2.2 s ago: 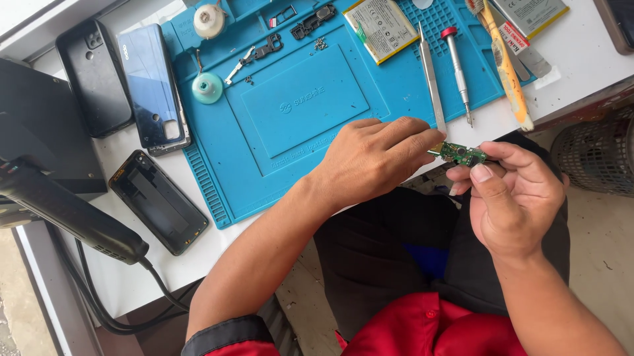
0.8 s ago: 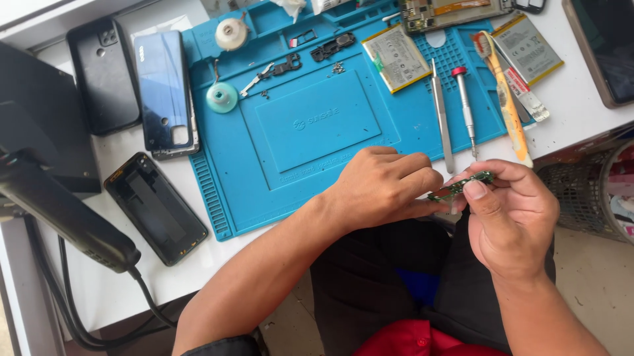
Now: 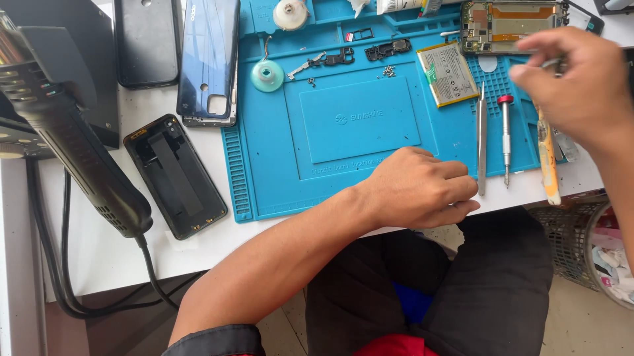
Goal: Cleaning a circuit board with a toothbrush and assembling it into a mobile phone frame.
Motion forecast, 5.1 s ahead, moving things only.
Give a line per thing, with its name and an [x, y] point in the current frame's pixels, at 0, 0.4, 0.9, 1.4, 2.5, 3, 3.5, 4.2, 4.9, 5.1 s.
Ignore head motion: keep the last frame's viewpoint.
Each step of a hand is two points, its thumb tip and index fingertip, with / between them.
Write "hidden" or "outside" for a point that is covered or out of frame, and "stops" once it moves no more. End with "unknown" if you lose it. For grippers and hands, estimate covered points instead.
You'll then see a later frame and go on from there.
small green circuit board: hidden hidden hidden hidden hidden hidden hidden [505, 141] [523, 173] [528, 182]
open phone frame with orange flex cables: [513, 26] [513, 26] [513, 26] [512, 30] [528, 30] [519, 70] [502, 148] [460, 117] [443, 115] [456, 115]
left hand: [476, 203]/[452, 196] [476, 199]/[453, 190] [477, 201]/[456, 193] [479, 199]/[455, 192] [480, 198]/[455, 191] [475, 189]/[462, 179] [439, 150]/[469, 134] [468, 164]/[485, 107] [452, 149]/[482, 127] [438, 152]/[479, 129]
right hand: [516, 68]/[518, 46] [471, 49]/[469, 24] [514, 51]/outside [514, 64]/[520, 4] [535, 40]/[548, 3] unknown

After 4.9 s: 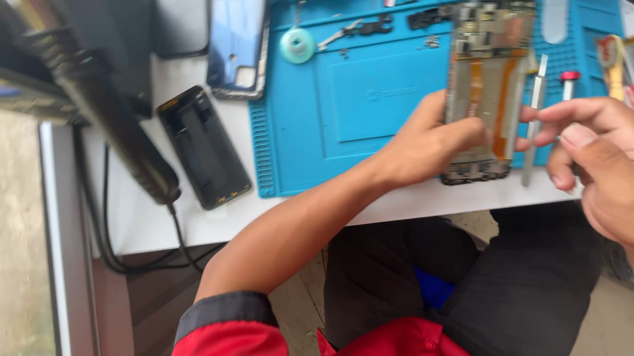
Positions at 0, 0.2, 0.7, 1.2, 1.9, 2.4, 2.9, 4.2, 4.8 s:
small green circuit board: [576, 163] [581, 174] [544, 177] [511, 177] [480, 182] [480, 174] [485, 174] [486, 177] [480, 172]
open phone frame with orange flex cables: [486, 92] [488, 97] [474, 91] [452, 78] [457, 77] [463, 79] [462, 81] [466, 83] [472, 85]
left hand: [493, 132]/[533, 108] [475, 135]/[529, 110] [471, 130]/[522, 102] [457, 118]/[493, 66] [476, 127]/[490, 48] [488, 130]/[494, 50] [490, 131]/[492, 49] [493, 132]/[497, 50] [503, 134]/[499, 52]
right hand: [572, 130]/[550, 117] [592, 153]/[552, 133] [562, 175]/[540, 138] [525, 172]/[529, 139] [495, 176]/[499, 159] [495, 170]/[503, 155] [503, 171]/[511, 159] stops

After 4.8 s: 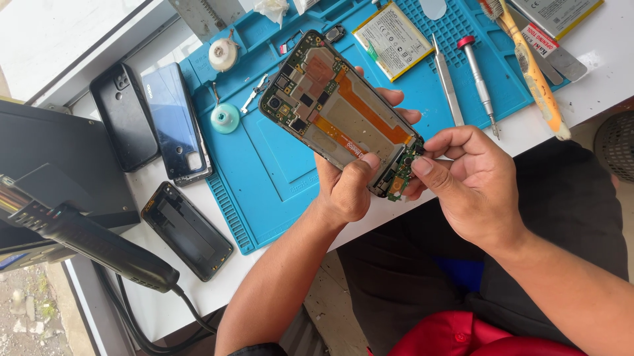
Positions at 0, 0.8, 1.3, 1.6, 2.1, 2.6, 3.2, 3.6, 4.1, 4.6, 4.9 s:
small green circuit board: [405, 170] [398, 167] [398, 168] [403, 166] [421, 149] [418, 154] [421, 159] [422, 162] stops
open phone frame with orange flex cables: [340, 113] [341, 110] [342, 115] [351, 108] [365, 95] [365, 94] [368, 94] stops
left hand: [369, 152]/[356, 72] [372, 150]/[355, 72] [370, 147]/[357, 75] [378, 147]/[374, 73] [412, 158]/[414, 97] [408, 161]/[417, 101] [415, 164]/[424, 108] [422, 168]/[426, 112] [422, 167]/[429, 113] [420, 168]/[431, 120] [421, 170]/[432, 120]
right hand: [418, 165]/[428, 151] [412, 161]/[427, 150] [413, 162]/[433, 143] [419, 155]/[427, 132] [434, 149]/[440, 125] [445, 156]/[439, 131] [444, 157]/[439, 138] [440, 160]/[444, 140] [439, 161]/[444, 139] [447, 155]/[445, 141] [445, 155]/[445, 140]

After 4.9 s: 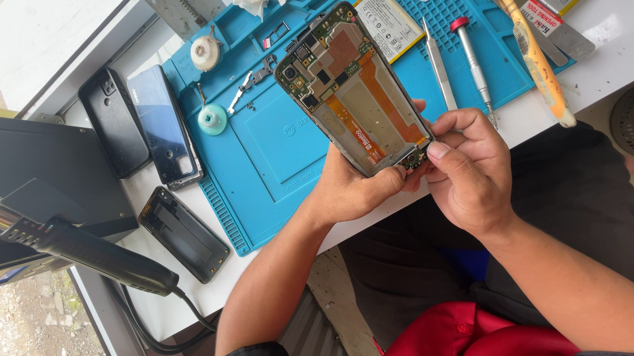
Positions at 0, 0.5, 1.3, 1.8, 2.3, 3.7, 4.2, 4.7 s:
open phone frame with orange flex cables: [354, 90] [354, 91] [356, 91] [360, 95] [360, 96] [364, 98] stops
left hand: [408, 167]/[418, 113] [405, 169]/[419, 113] [400, 171]/[418, 114] [400, 171]/[414, 118] [400, 172]/[415, 122] [401, 176]/[419, 118] stops
right hand: [435, 149]/[435, 132] [435, 150]/[437, 135] [437, 147]/[435, 136] [431, 157]/[437, 148] stops

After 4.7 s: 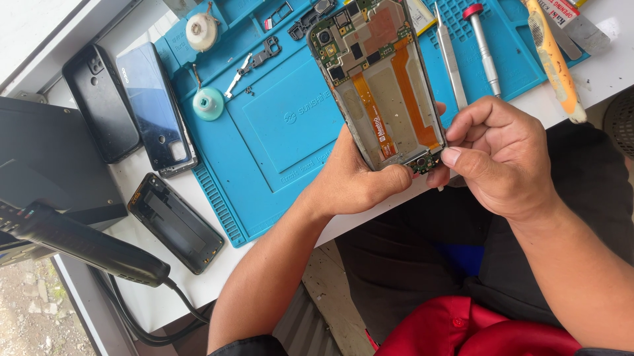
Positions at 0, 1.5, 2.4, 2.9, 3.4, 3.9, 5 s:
left hand: [412, 170]/[436, 108] [414, 170]/[435, 113] [410, 171]/[435, 115] [413, 170]/[434, 113] [414, 170]/[439, 116] [416, 168]/[439, 123] [411, 166]/[441, 117]
right hand: [444, 153]/[452, 140] [447, 155]/[453, 138] [445, 161]/[452, 139] [435, 155]/[452, 137] stops

